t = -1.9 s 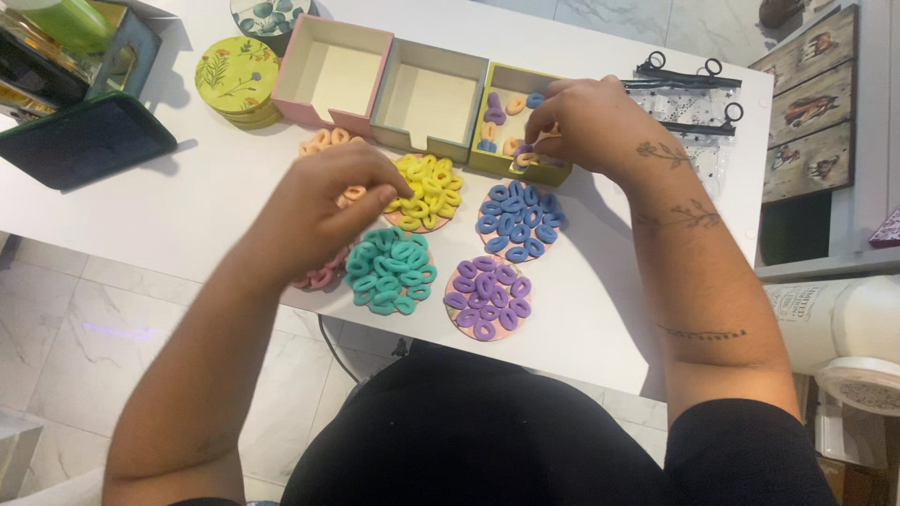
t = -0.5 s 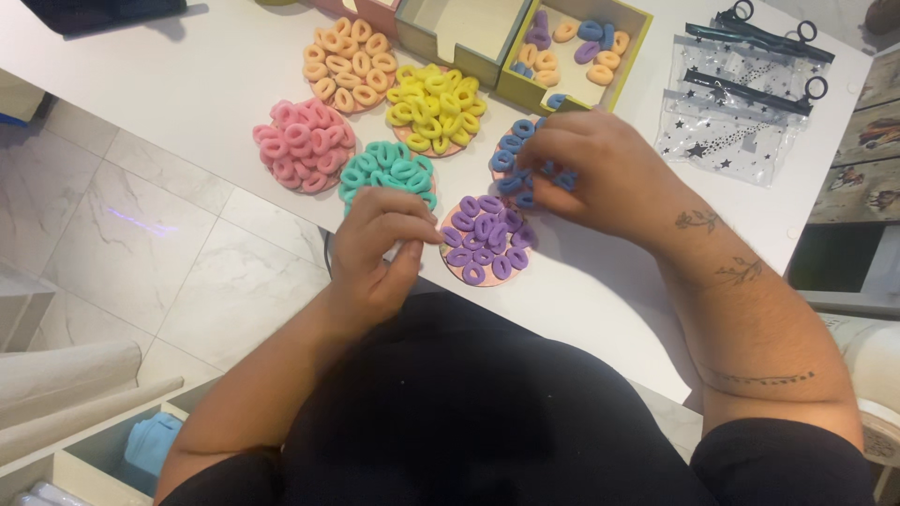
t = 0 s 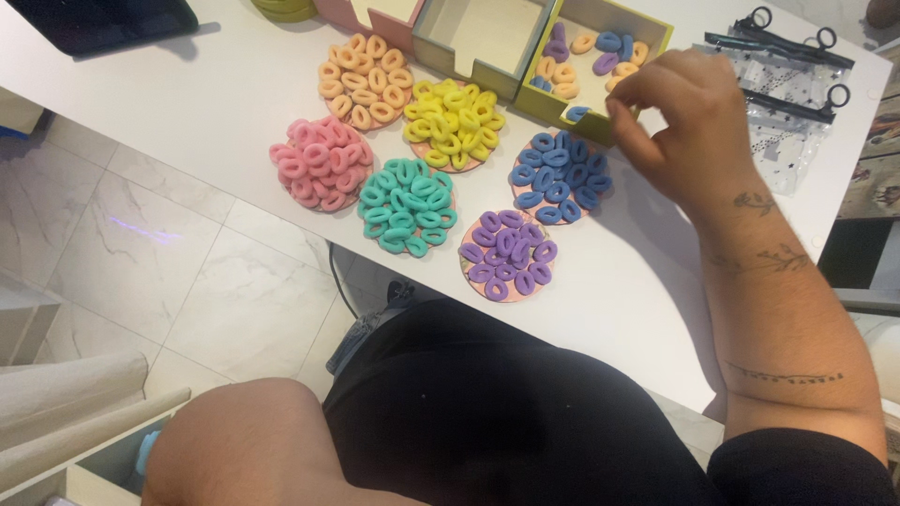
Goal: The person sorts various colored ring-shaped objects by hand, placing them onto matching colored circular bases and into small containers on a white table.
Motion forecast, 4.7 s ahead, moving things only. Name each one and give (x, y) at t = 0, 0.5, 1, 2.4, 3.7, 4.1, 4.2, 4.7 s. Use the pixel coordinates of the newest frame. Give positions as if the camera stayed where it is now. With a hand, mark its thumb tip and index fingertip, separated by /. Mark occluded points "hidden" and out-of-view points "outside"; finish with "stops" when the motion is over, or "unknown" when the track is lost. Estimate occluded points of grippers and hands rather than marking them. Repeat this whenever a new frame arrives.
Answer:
purple ring: (557, 51) (557, 51) (557, 51) (557, 51) (553, 189) (525, 243) hidden hidden
right hand: (619, 99)/(627, 105) (629, 60)/(626, 54) (601, 74)/(610, 66) (564, 173)/(560, 167) (551, 187)/(556, 177) (540, 252)/(531, 240) (545, 240)/(543, 225) (566, 38)/(570, 42)

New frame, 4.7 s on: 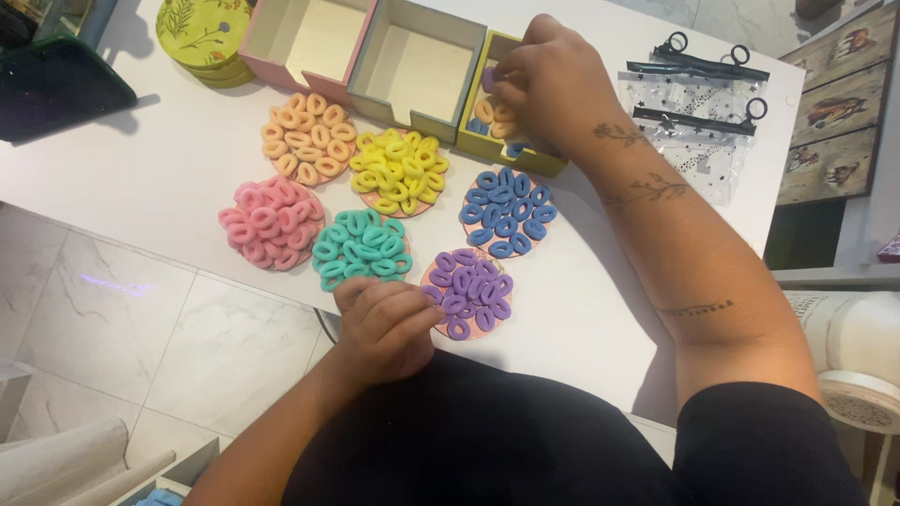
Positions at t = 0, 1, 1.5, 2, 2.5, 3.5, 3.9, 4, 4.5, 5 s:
purple ring: (489, 80) (464, 316) (472, 312) hidden hidden hidden hidden hidden hidden hidden
blue ring: (516, 148) (516, 148) (516, 148) (516, 148) (514, 145) (520, 120) (490, 230) (461, 240) stops
right hand: (500, 81)/(505, 84) (476, 319)/(476, 310) (487, 317)/(486, 304) (535, 125)/(522, 126) (532, 145)/(511, 149) (532, 132)/(535, 132) (512, 234)/(504, 224) (514, 236)/(505, 226) (535, 131)/(532, 117) (480, 234)/(472, 230)

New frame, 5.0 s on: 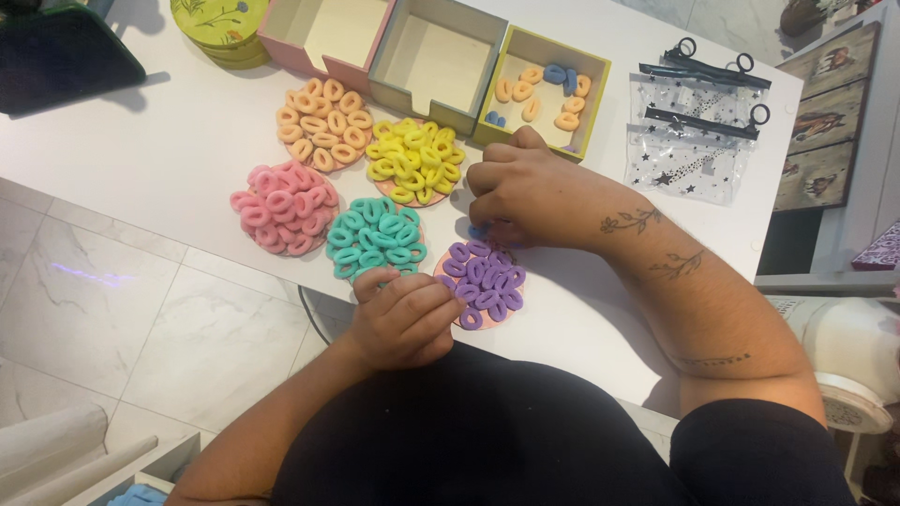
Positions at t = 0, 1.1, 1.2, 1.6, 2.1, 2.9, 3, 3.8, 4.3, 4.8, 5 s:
blue ring: (499, 121) (499, 121) (502, 116) (495, 116) (528, 189) hidden hidden hidden hidden hidden hidden
blue ring: (570, 82) (570, 82) (570, 82) (570, 82) (570, 82) hidden hidden (558, 74) (539, 188) hidden hidden
left hand: (449, 322)/(460, 308) (433, 306)/(454, 305) (429, 298)/(448, 297) (407, 264)/(423, 252) (412, 256)/(412, 217) (438, 233)/(437, 194) (436, 231)/(434, 193) (436, 234)/(439, 202) (449, 249)/(455, 213) (459, 237)/(460, 210) (457, 238)/(458, 208)
right hand: (495, 227)/(488, 224) (518, 117)/(509, 118) (515, 121)/(501, 111) (506, 120)/(501, 112) (543, 192)/(531, 187) (582, 74)/(570, 77) (578, 83)/(570, 79) (573, 93)/(577, 93) (558, 199)/(548, 193) (569, 79)/(563, 79) (559, 74)/(561, 73)

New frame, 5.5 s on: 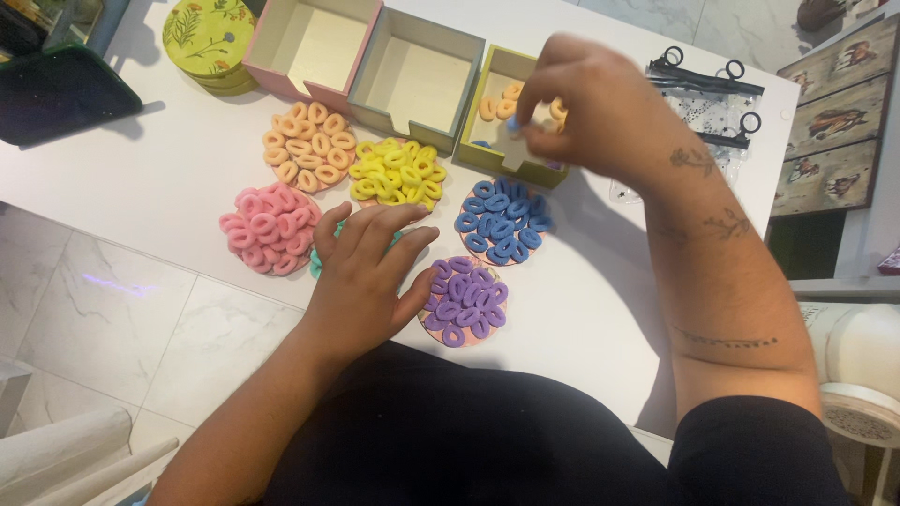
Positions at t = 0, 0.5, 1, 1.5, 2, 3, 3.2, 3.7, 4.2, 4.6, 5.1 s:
blue ring: (515, 125) (470, 207) hidden hidden hidden hidden hidden hidden hidden hidden hidden
peach ring: (506, 108) (506, 108) (506, 108) (506, 108) (506, 108) hidden hidden (494, 122) (425, 94) (285, 135) (280, 124)
left hand: (432, 263)/(431, 238) (430, 259)/(432, 228) (421, 252)/(435, 235) (380, 263)/(395, 261) (244, 272)/(270, 270) (157, 202)/(181, 194) (163, 201)/(190, 196) (227, 140)/(263, 144) (191, 100)/(216, 101) (223, 115)/(229, 122) (224, 117)/(228, 126)
right hand: (528, 136)/(523, 131) (501, 214)/(498, 214) (556, 116)/(562, 137) (519, 126)/(520, 131) (512, 115)/(510, 117) (340, 134)/(347, 136) (439, 136)/(436, 135) (504, 127)/(503, 119) (428, 96)/(419, 91) (286, 134)/(289, 130) (287, 135)/(303, 136)

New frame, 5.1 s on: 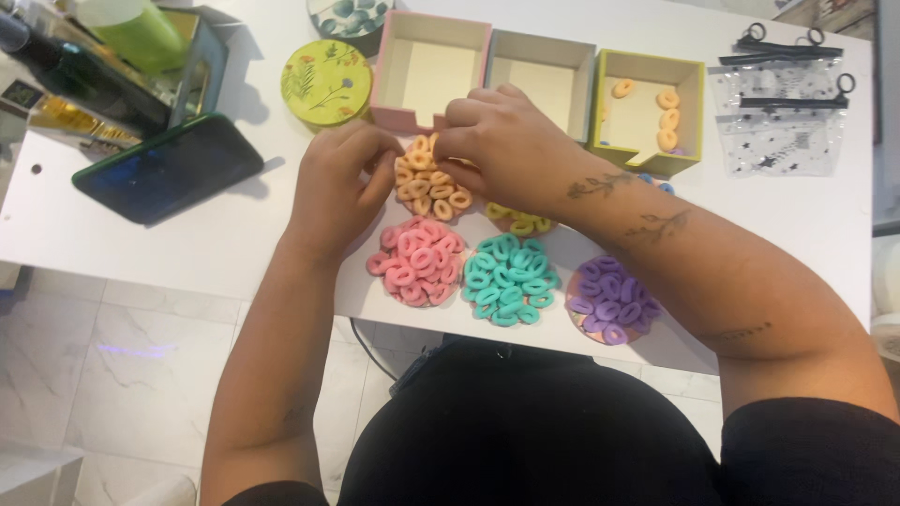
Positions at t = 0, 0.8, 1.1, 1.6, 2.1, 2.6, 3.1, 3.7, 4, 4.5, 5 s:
peach ring: hidden (616, 101) (613, 95) (435, 146) (431, 149) hidden hidden hidden hidden hidden hidden
peach ring: (623, 89) (623, 89) (623, 89) (623, 89) (623, 89) (623, 89) (620, 91) (612, 66) (461, 154) hidden hidden
left hand: (390, 155)/(393, 162) (385, 160)/(399, 164) (387, 159)/(399, 161) (389, 155)/(392, 159) (390, 158)/(392, 161) (418, 162)/(431, 159) (411, 161)/(421, 163) (402, 162)/(409, 164) (410, 169)/(409, 169) (412, 174)/(414, 175) (421, 172)/(428, 175)
right hand: (445, 162)/(456, 160) (616, 119)/(610, 115) (624, 101)/(624, 95) (446, 151)/(454, 148) (442, 152)/(448, 145) (652, 78)/(645, 80) (621, 85)/(633, 89) (610, 77)/(610, 79) (468, 163)/(476, 156) (545, 97)/(546, 99) (667, 88)/(674, 96)

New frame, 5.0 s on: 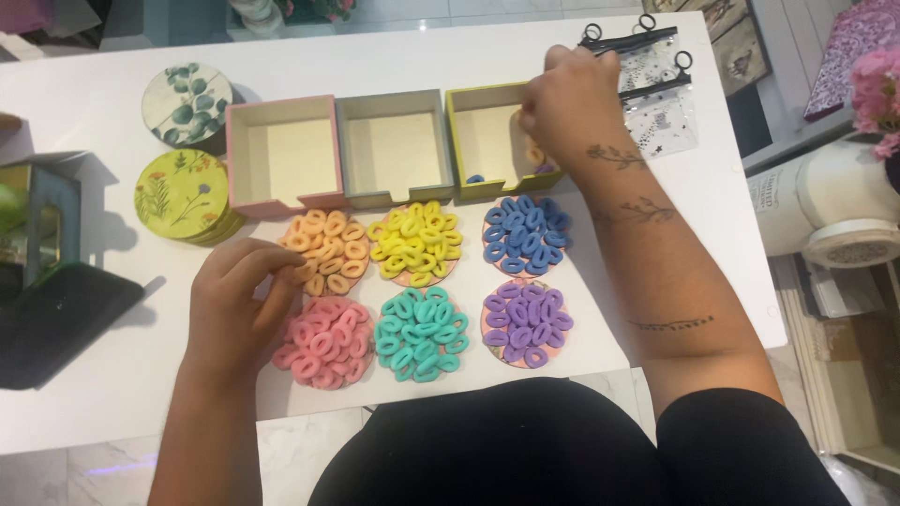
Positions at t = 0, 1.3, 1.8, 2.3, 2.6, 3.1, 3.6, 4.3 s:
peach ring: (529, 124) (336, 240) hidden hidden hidden hidden hidden hidden
peach ring: (529, 137) (529, 137) (529, 137) (528, 137) (465, 135) (332, 257) hidden hidden
left hand: (289, 265)/(298, 266) (272, 270)/(273, 268) (287, 272)/(299, 268) (348, 254)/(361, 247) (273, 241)/(287, 238) (252, 239)/(258, 239) (259, 244)/(267, 241) (288, 245)/(293, 242)
right hand: (518, 109)/(529, 114) (345, 251)/(348, 236) (532, 120)/(525, 125) (531, 133)/(526, 134) (474, 138)/(475, 139) (347, 272)/(336, 260) (392, 178)/(389, 174) (524, 154)/(528, 153)

